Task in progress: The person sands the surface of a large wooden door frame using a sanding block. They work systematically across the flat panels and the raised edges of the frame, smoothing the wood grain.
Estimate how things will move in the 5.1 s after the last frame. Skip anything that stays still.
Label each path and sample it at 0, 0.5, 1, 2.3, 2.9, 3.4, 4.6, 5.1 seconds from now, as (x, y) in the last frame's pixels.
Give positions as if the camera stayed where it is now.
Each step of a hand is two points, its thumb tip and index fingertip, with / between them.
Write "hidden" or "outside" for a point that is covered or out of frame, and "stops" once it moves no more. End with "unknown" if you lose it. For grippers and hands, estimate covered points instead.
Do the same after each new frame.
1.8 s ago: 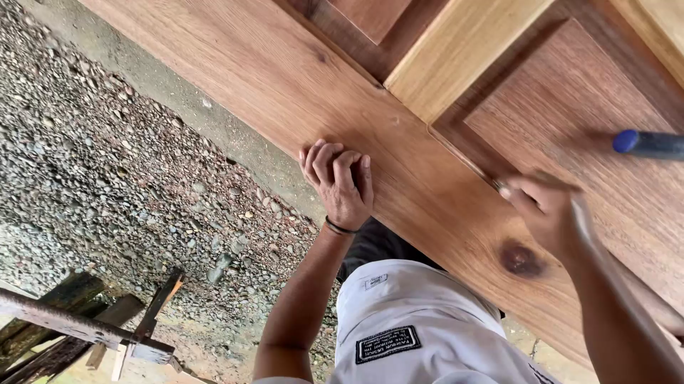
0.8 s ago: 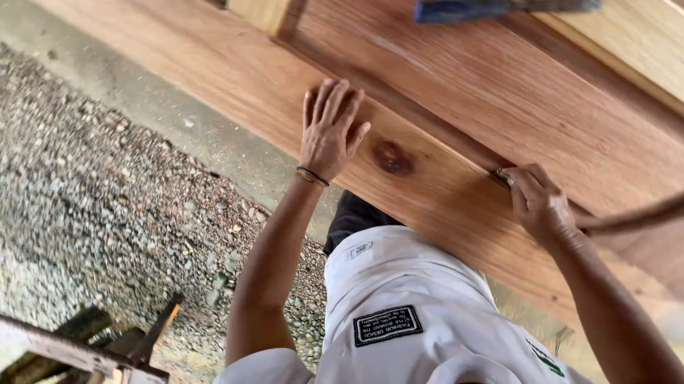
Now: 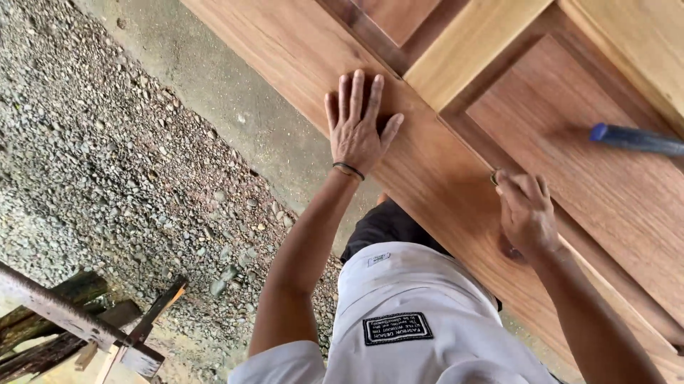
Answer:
folded dark gray sandpaper: (495, 178) (431, 113) hidden outside (336, 10) (402, 48) (403, 32) (360, 29)
left hand: (403, 118)/(380, 77) (356, 64)/(351, 33) (283, 23)/outside (284, 25)/outside outside outside outside outside
right hand: (499, 190)/(497, 180) (441, 117)/(442, 128) (325, 18)/(325, 19) (330, 25)/(329, 2) (343, 19)/(332, 3) (402, 45)/(405, 44) (406, 27)/(404, 23) (363, 32)/(361, 26)

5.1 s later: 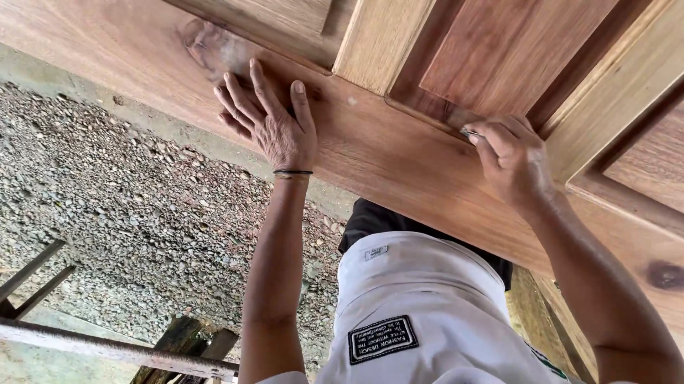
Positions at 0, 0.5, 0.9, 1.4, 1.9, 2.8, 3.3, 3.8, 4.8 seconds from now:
folded dark gray sandpaper: (469, 132) (412, 114) (426, 139) (433, 137) (457, 101) (438, 146) (476, 143) (416, 117) (463, 140)
left hand: (296, 84)/(252, 63) (296, 83)/(251, 64) (413, 142)/(415, 126) (412, 146)/(406, 147) (436, 164)/(432, 137) (420, 140)/(434, 129) (295, 103)/(293, 85) (296, 98)/(291, 87) (302, 91)/(292, 83)
right hand: (474, 133)/(471, 129) (417, 118)/(414, 111) (423, 117)/(417, 91) (433, 180)/(438, 163) (439, 141)/(458, 130) (448, 152)/(447, 142) (475, 147)/(466, 138) (419, 120)/(416, 116) (477, 151)/(466, 145)

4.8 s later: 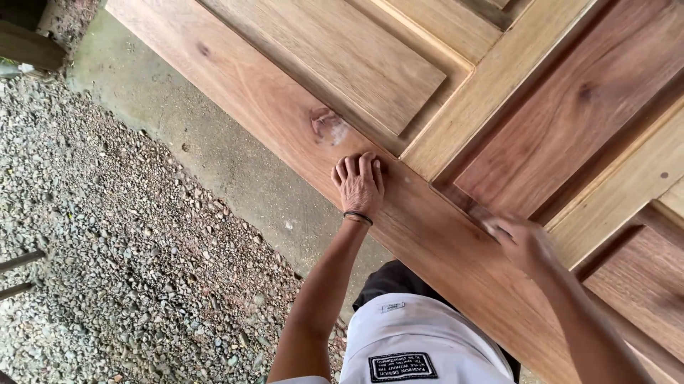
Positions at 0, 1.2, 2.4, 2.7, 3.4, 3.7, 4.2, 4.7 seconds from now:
folded dark gray sandpaper: (483, 223) (501, 239) (473, 216) (449, 197) (508, 246) (494, 232) (515, 252) (492, 235)
right hand: (493, 233)/(485, 227) (505, 244)/(498, 240) (477, 223)/(469, 221) (467, 217)/(464, 218) (508, 265)/(505, 252) (505, 250)/(501, 239) (516, 259)/(520, 263) (508, 261)/(509, 257)

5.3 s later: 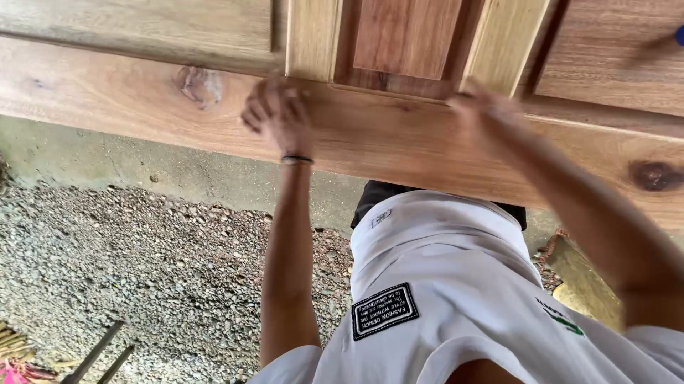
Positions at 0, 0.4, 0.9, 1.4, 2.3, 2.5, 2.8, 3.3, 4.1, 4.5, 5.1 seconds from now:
folded dark gray sandpaper: (446, 102) (462, 104) (457, 108) (447, 110) (454, 105) (404, 103) (317, 77) (280, 78) (287, 93) (285, 94) (235, 82)
left hand: (291, 94)/(277, 75) (446, 131)/(446, 107) (374, 118)/(361, 88) (292, 139)/(262, 119) (416, 130)/(399, 96) (356, 121)/(316, 90) (296, 101)/(275, 71) (193, 88)/(164, 57) (177, 85)/(132, 61) (172, 86)/(134, 62) (150, 89)/(128, 65)
right hand: (450, 98)/(445, 104) (473, 103)/(462, 95) (463, 111)/(459, 108) (452, 110)/(450, 109) (463, 108)/(452, 103) (411, 102)/(399, 97) (314, 71)/(310, 66) (291, 70)/(285, 79) (271, 67)/(275, 71) (267, 69)/(270, 69) (211, 62)/(218, 67)

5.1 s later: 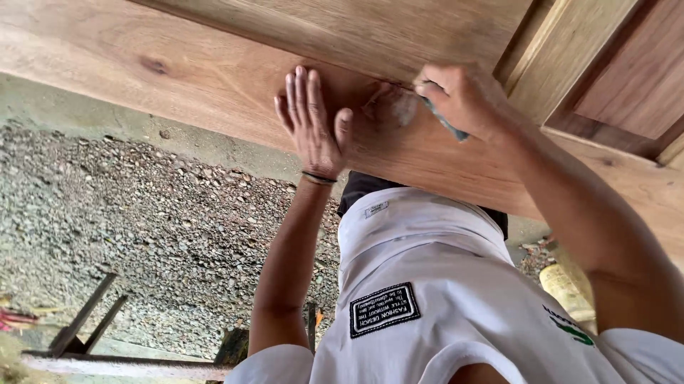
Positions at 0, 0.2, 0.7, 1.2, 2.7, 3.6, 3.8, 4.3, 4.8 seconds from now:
folded dark gray sandpaper: (442, 115) (503, 119) (487, 108) (464, 104) (417, 88) (454, 97) (523, 104) (492, 108) (437, 88)
left hand: (345, 113)/(311, 75) (244, 71)/(207, 50) (229, 57)/(192, 40) stops
right hand: (418, 86)/(419, 90) (502, 113)/(505, 116) (498, 105)/(496, 104) (489, 91)/(489, 118) (420, 89)/(423, 93) (459, 101)/(456, 101) (533, 99)/(525, 103) (490, 106)/(496, 110) (419, 85)/(420, 86)

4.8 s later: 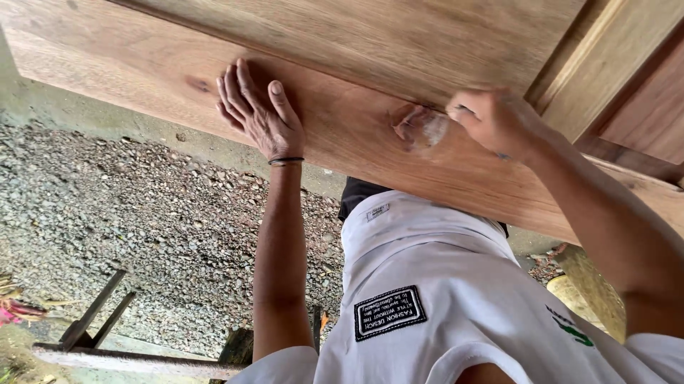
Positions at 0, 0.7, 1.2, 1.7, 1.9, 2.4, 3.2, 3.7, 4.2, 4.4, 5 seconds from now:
folded dark gray sandpaper: (470, 115) (380, 83) (338, 67) (274, 55) (278, 111) (318, 64) (357, 82) (118, 6) (100, 8) (146, 22) (184, 26)
left hand: (274, 85)/(238, 64) (245, 89)/(207, 66) (220, 82)/(186, 58) (214, 79)/(196, 60) (250, 87)/(251, 87) (204, 77)/(227, 83) (122, 67)/(104, 59) (118, 74)/(106, 63) (125, 75)/(110, 62) stops
right hand: (452, 112)/(453, 112) (377, 80)/(376, 84) (334, 68)/(336, 68) (261, 61)/(263, 58) (244, 89)/(232, 79) (313, 68)/(308, 59) (362, 80)/(353, 76) (124, 4)/(137, 8) (105, 2)/(118, 14) (144, 10)/(158, 24) (200, 26)/(195, 32)

